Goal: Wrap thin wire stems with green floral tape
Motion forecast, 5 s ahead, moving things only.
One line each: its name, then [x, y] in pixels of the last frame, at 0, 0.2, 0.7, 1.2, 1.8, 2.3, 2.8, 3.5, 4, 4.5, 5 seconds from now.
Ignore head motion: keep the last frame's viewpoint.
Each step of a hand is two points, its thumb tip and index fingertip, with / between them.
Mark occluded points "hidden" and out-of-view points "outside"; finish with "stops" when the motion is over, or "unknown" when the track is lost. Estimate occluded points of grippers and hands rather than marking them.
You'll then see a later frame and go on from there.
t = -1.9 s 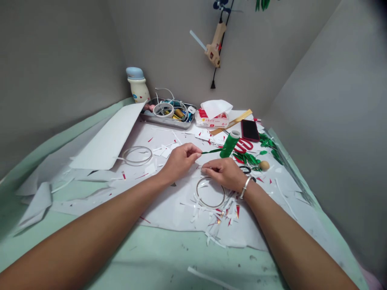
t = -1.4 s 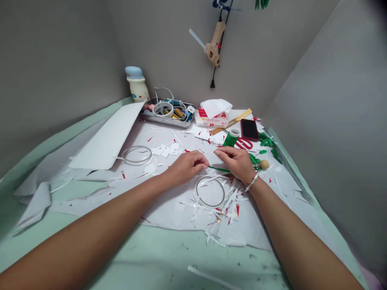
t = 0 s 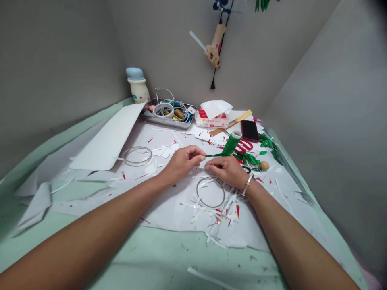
thin wire stem wrapped in green: [213, 155] [209, 154] [218, 164] [203, 162] [211, 152] [218, 173] [208, 153] [211, 149] [218, 173] [208, 153] [217, 166]
left hand: [204, 158]/[204, 159] [197, 156]/[199, 157] [206, 164]/[207, 165] [198, 162]/[202, 164] [202, 156]/[202, 156] [204, 168]/[208, 170] [197, 156]/[199, 156] [202, 154]/[201, 154] [204, 169]/[208, 171] [198, 155]/[198, 156] [205, 165]/[207, 166]
right hand: [209, 167]/[206, 170] [206, 171]/[202, 173] [216, 157]/[213, 158] [208, 167]/[204, 168] [207, 170]/[204, 173] [217, 156]/[214, 157] [205, 170]/[201, 171] [207, 167]/[203, 169] [216, 157]/[212, 158] [205, 170]/[201, 172] [216, 156]/[213, 157]

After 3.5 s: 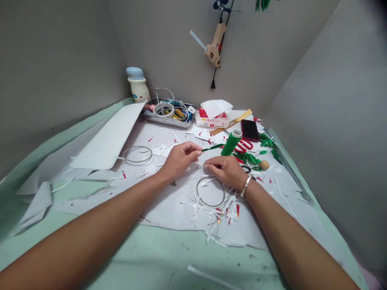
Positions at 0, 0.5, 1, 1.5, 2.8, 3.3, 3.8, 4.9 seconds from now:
thin wire stem wrapped in green: [211, 148] [218, 173] [208, 152] [217, 166] [209, 155] [219, 164] [203, 160] [217, 172]
left hand: [202, 153]/[201, 153] [204, 168]/[208, 170] [198, 155]/[199, 155] [205, 164]/[207, 165] [198, 156]/[200, 156] [206, 164]/[208, 164] [197, 160]/[200, 161] [203, 168]/[208, 169]
right hand: [207, 166]/[203, 168] [216, 156]/[213, 157] [205, 169]/[201, 172] [216, 156]/[213, 157] [205, 169]/[200, 170] [215, 157]/[213, 159] [207, 166]/[202, 167] [214, 158]/[211, 160]

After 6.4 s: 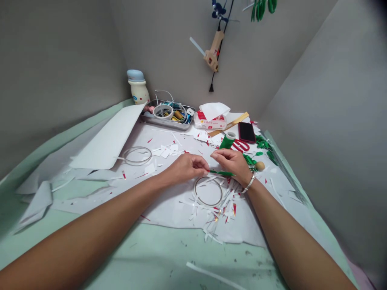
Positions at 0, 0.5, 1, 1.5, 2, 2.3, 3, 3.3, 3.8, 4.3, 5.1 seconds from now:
thin wire stem wrapped in green: [219, 172] [209, 154] [208, 171] [208, 155] [217, 176] [210, 158] [218, 165] [205, 156] [219, 171] [206, 168] [202, 163]
left hand: [207, 174]/[209, 171] [200, 160]/[200, 159] [199, 169]/[204, 170] [198, 159]/[199, 159] [203, 173]/[207, 173] [200, 161]/[201, 161] [205, 167]/[206, 166] [195, 159]/[197, 158] [207, 170]/[208, 169] [199, 168]/[202, 168] [196, 164]/[200, 165]
right hand: [214, 156]/[212, 158] [208, 164]/[205, 166] [209, 163]/[206, 165] [205, 170]/[203, 172] [214, 158]/[211, 160] [207, 170]/[205, 173] [211, 161]/[208, 164] [203, 171]/[200, 173] [211, 160]/[210, 162] [209, 164]/[206, 165] [207, 166]/[203, 166]

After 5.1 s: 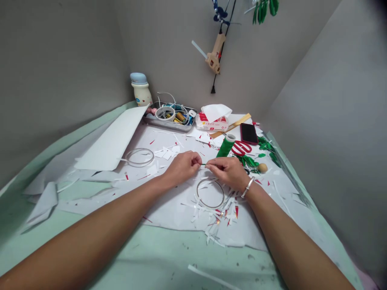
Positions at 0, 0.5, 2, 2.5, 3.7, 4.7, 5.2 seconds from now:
thin wire stem wrapped in green: [204, 164] [217, 161] [219, 174] [207, 161] [219, 175] [219, 165] [208, 169]
left hand: [198, 166]/[202, 166] [206, 165]/[206, 164] [207, 173]/[210, 173] [198, 164]/[201, 164] [208, 173]/[209, 173] [208, 168]/[208, 167] [201, 169]/[205, 170]
right hand: [209, 167]/[206, 168] [209, 168]/[206, 170] [215, 160]/[213, 162] [208, 172]/[204, 173] [215, 162]/[212, 163] [212, 165]/[210, 167] [212, 166]/[208, 168]

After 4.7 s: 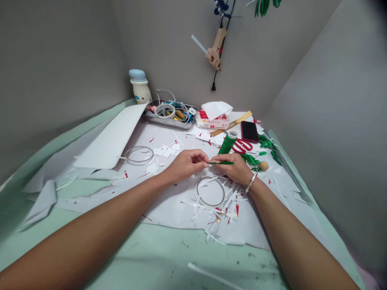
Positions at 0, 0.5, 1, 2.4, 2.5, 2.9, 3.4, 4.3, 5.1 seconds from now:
thin wire stem wrapped in green: [220, 163] [208, 167] [213, 156] [218, 173] [219, 172] [218, 160] [215, 174] stops

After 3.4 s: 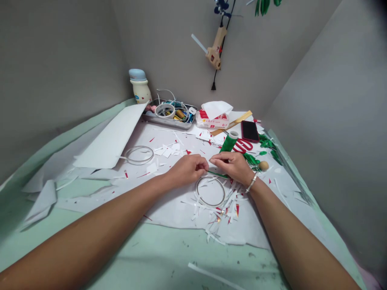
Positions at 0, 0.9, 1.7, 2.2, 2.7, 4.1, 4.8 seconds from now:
thin wire stem wrapped in green: [215, 174] [217, 174] [216, 173] [209, 153] [221, 166] [204, 164] [208, 153]
left hand: [204, 171]/[208, 172] [205, 171]/[208, 172] [204, 170]/[207, 171] [199, 158]/[200, 157] [209, 168]/[209, 167] [198, 165]/[202, 165] [199, 157]/[200, 157]
right hand: [213, 162]/[210, 163] [214, 160]/[211, 162] [214, 159]/[211, 161] [207, 170]/[204, 171] [214, 160]/[211, 161] [209, 164]/[206, 166] [205, 169]/[202, 170]

